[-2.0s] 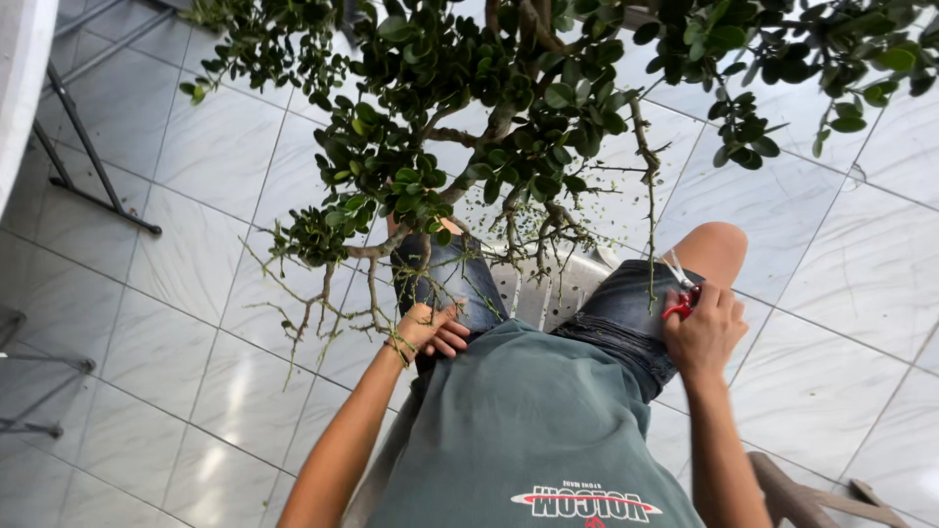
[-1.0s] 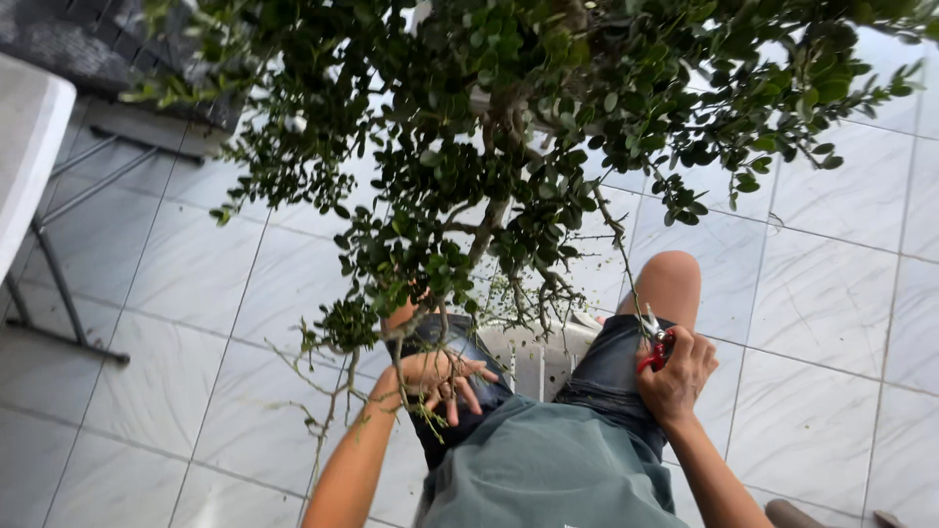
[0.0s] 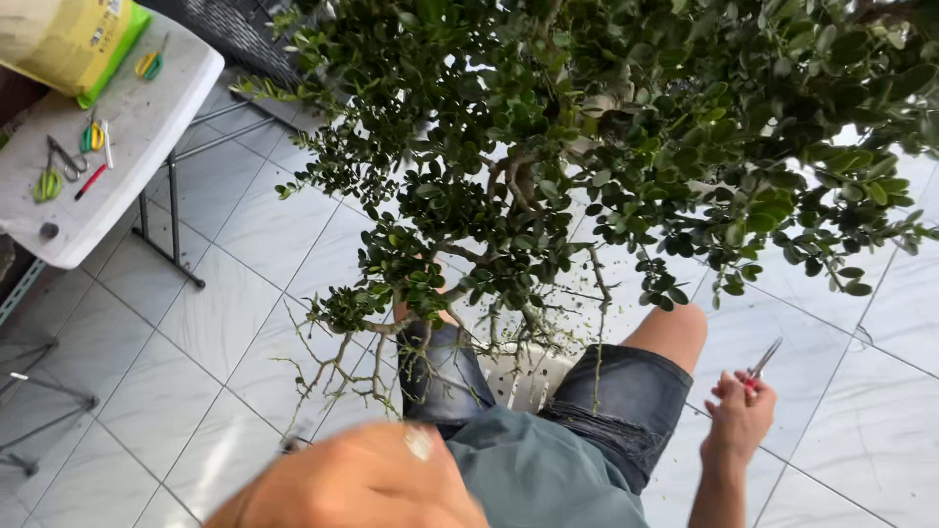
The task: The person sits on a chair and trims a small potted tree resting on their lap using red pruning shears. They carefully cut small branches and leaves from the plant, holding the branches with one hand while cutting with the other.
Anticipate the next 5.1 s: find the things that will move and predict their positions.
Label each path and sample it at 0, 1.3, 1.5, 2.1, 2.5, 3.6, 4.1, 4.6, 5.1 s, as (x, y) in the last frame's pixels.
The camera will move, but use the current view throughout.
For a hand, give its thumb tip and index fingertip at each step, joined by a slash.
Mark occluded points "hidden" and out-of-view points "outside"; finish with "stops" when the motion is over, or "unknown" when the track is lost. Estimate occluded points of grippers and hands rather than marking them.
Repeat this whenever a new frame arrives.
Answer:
red pruning shears: (754, 374) (607, 314) (612, 313) (628, 329) (620, 315) (628, 325) (623, 317) (633, 324) (625, 319)
left hand: outside (497, 269)/(512, 267) (498, 262)/(515, 265) (530, 286)/(548, 262) (525, 276)/(537, 265) (512, 270)/(536, 261) stops
right hand: (729, 379)/(741, 375) (648, 343)/(632, 298) (665, 352)/(637, 299) (663, 363)/(660, 310) (666, 345)/(647, 304) (688, 349)/(663, 301) (686, 337)/(657, 299) (695, 328)/(669, 303) (687, 324)/(658, 299)

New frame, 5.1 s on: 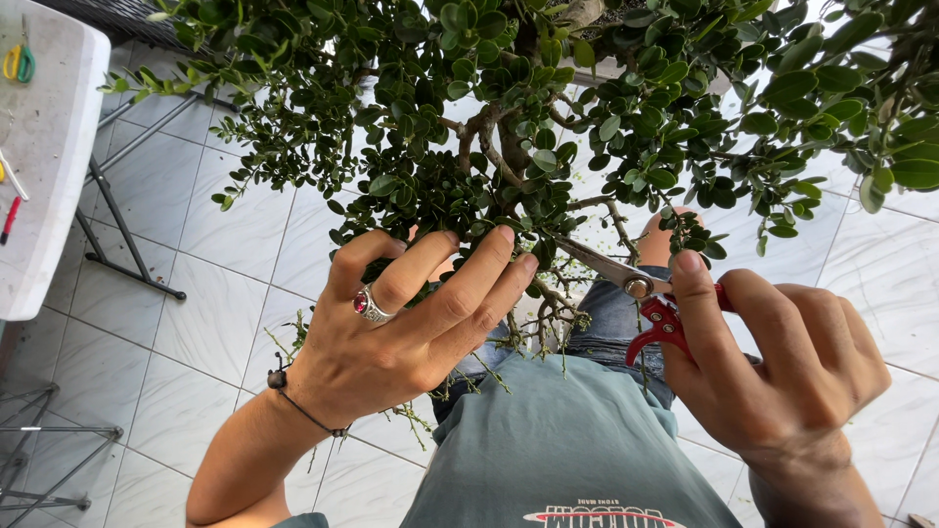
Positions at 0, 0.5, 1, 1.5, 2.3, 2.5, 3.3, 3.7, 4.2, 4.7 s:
red pruning shears: (643, 292) (654, 288) (646, 294) (631, 291) (642, 287) (642, 288) (621, 287) (619, 300) stops
right hand: (716, 285)/(679, 264) (716, 277)/(689, 263) (725, 293)/(681, 267) (715, 289)/(667, 260) (705, 340)/(674, 264) (716, 339)/(679, 271) (699, 331)/(658, 269) (694, 333)/(656, 268) (696, 333)/(650, 278) (714, 334)/(660, 268)

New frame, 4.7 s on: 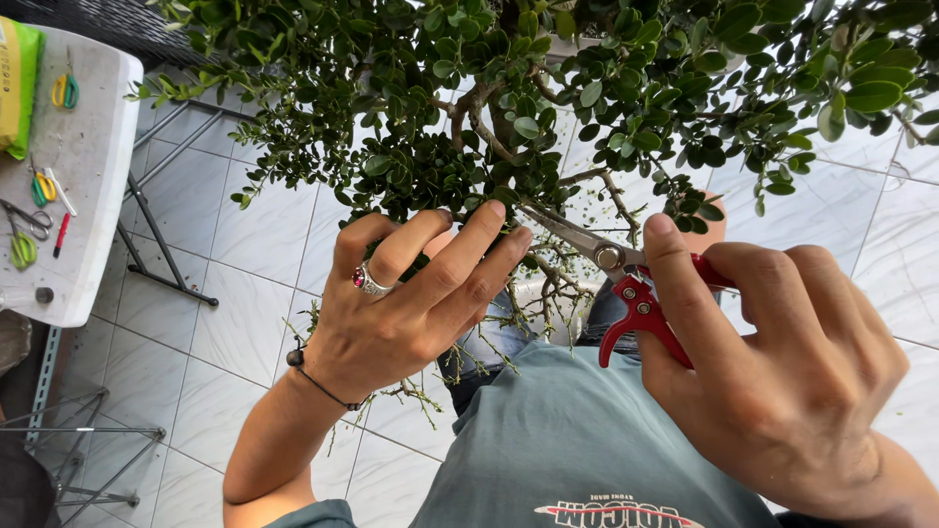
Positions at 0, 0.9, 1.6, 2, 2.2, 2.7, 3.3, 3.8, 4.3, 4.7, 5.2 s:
red pruning shears: (615, 263) (623, 285) (618, 283) (615, 285) (615, 284) (627, 280) (617, 287) stops
left hand: (499, 252)/(526, 231) (505, 269)/(504, 246) (510, 265)/(511, 234) (500, 259)/(502, 235) (502, 261)/(501, 235) (499, 261)/(500, 235) (500, 271)/(504, 245) (489, 259)/(495, 242) stops
right hand: (710, 289)/(650, 224) (691, 322)/(656, 253) (693, 306)/(654, 251) (698, 307)/(649, 254) (697, 304)/(646, 253) (715, 290)/(660, 250) (698, 295)/(650, 257) (683, 255)/(651, 253) (705, 297)/(645, 257) (701, 291)/(642, 257) (684, 315)/(634, 258)

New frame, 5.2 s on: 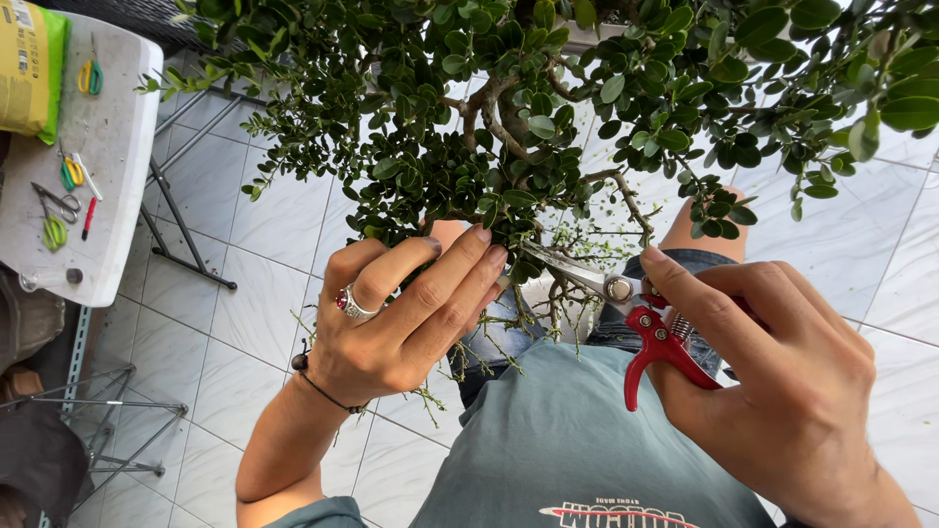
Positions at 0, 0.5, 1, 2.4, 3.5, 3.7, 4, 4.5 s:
red pruning shears: (627, 295) (616, 290) (641, 291) (651, 253) (621, 272) (638, 282) (658, 275) (606, 271)
left hand: (494, 269)/(498, 252) (482, 266)/(496, 256) (495, 290)/(507, 246) (467, 279)/(497, 248) (443, 279)/(488, 245) (443, 283)/(484, 245) stops
right hand: (700, 328)/(649, 268) (712, 324)/(645, 264) (734, 333)/(682, 264) (702, 295)/(659, 215) (754, 241)/(646, 198) (753, 262)/(684, 219) (867, 297)/(709, 231) (688, 244)/(645, 214)

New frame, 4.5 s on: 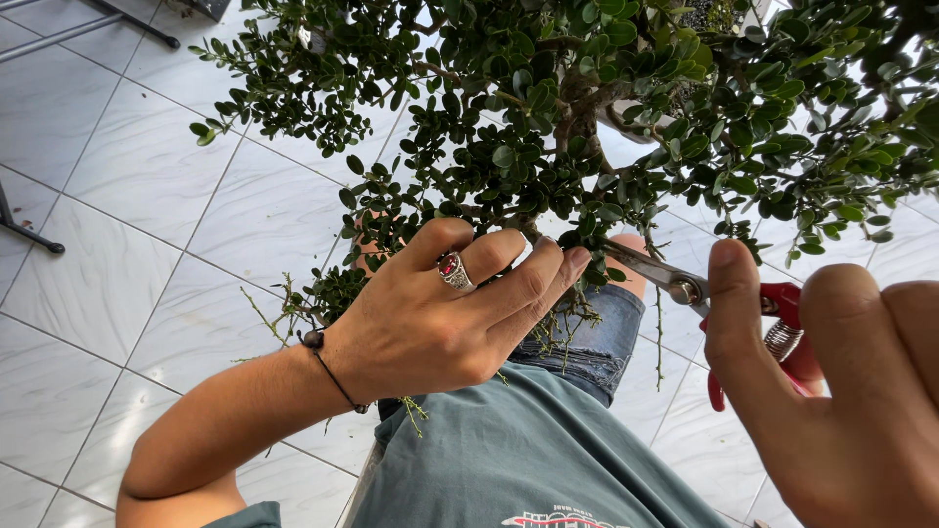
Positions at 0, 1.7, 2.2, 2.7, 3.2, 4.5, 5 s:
red pruning shears: (688, 295) (727, 263) (703, 264) (693, 265) (688, 266) (683, 254) (719, 263)
right hand: (778, 282)/(744, 250) (790, 297)/(806, 236) (771, 289)/(749, 209) (749, 258)/(736, 201) (770, 244)/(730, 210) (764, 241)/(717, 205) (774, 311)/(767, 210)

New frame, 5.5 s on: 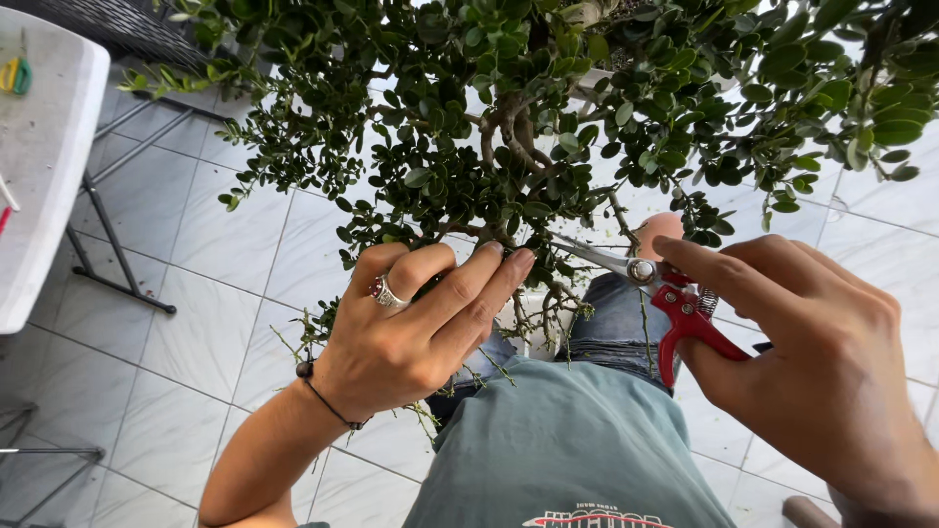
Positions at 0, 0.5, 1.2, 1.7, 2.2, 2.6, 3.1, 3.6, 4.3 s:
red pruning shears: (650, 276) (639, 270) (633, 276) (633, 285) (627, 286) (627, 281) (623, 284) (627, 291) (627, 267)
right hand: (718, 324)/(666, 255) (706, 310)/(655, 238) (700, 322)/(653, 257) (722, 322)/(665, 260) (688, 286)/(661, 266) (689, 336)/(652, 264) (687, 349)/(652, 269) (689, 338)/(664, 267) (704, 251)/(654, 233)

